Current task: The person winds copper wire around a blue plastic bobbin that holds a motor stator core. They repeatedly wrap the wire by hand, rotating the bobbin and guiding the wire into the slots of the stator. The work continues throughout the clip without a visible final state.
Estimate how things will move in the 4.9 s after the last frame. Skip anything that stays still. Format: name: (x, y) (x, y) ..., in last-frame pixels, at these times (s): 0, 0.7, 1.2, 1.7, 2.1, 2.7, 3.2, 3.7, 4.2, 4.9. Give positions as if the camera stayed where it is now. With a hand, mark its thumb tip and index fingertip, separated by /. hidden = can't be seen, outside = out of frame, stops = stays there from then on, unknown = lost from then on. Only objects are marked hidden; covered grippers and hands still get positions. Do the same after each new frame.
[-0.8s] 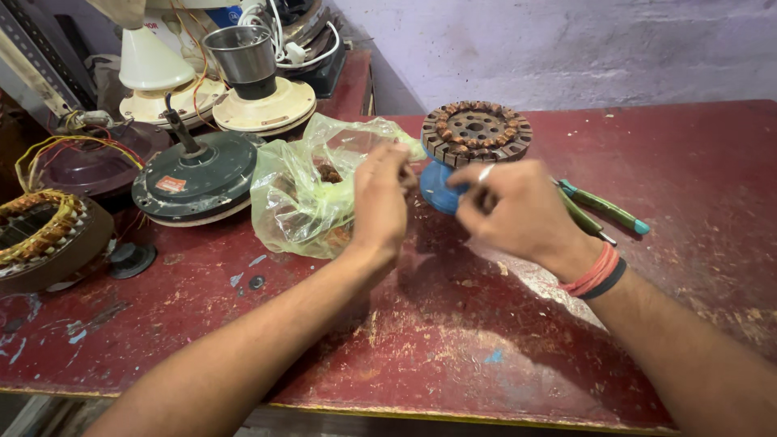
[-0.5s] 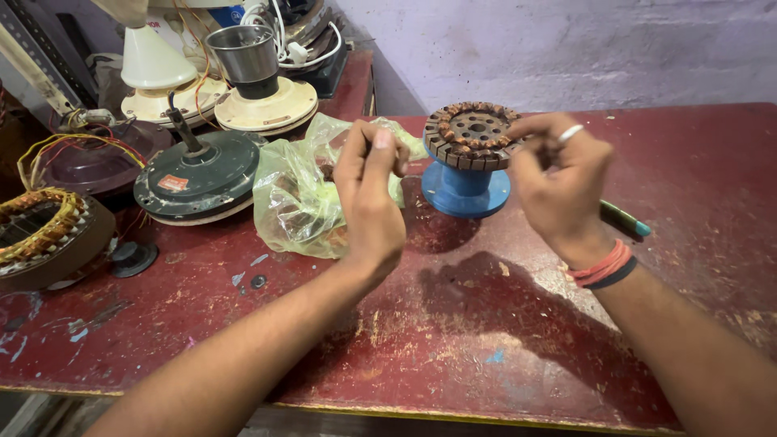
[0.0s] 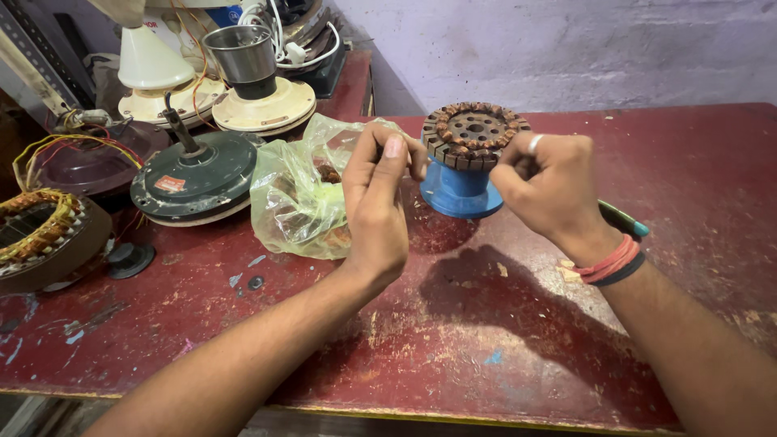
thin copper wire: (415, 163) (401, 180) (472, 174) (430, 184) (437, 185) (386, 161) (404, 158) (449, 192) (463, 194) (460, 174)
left hand: (393, 137)/(409, 158) (379, 139)/(388, 159) (460, 173)/(438, 187) (424, 134)/(431, 157) (421, 146)/(436, 172) (353, 127)/(371, 155) (375, 108)/(382, 145) (441, 153)/(437, 174) (464, 199)/(430, 204) (441, 152)/(454, 164)
right hand: (507, 163)/(502, 167) (454, 217)/(449, 200) (501, 165)/(511, 176) (453, 221)/(460, 205) (454, 226)/(474, 223) (431, 230)/(437, 199) (486, 203)/(508, 213) (461, 206)/(459, 197) (485, 183)/(493, 177) (479, 199)/(486, 196)

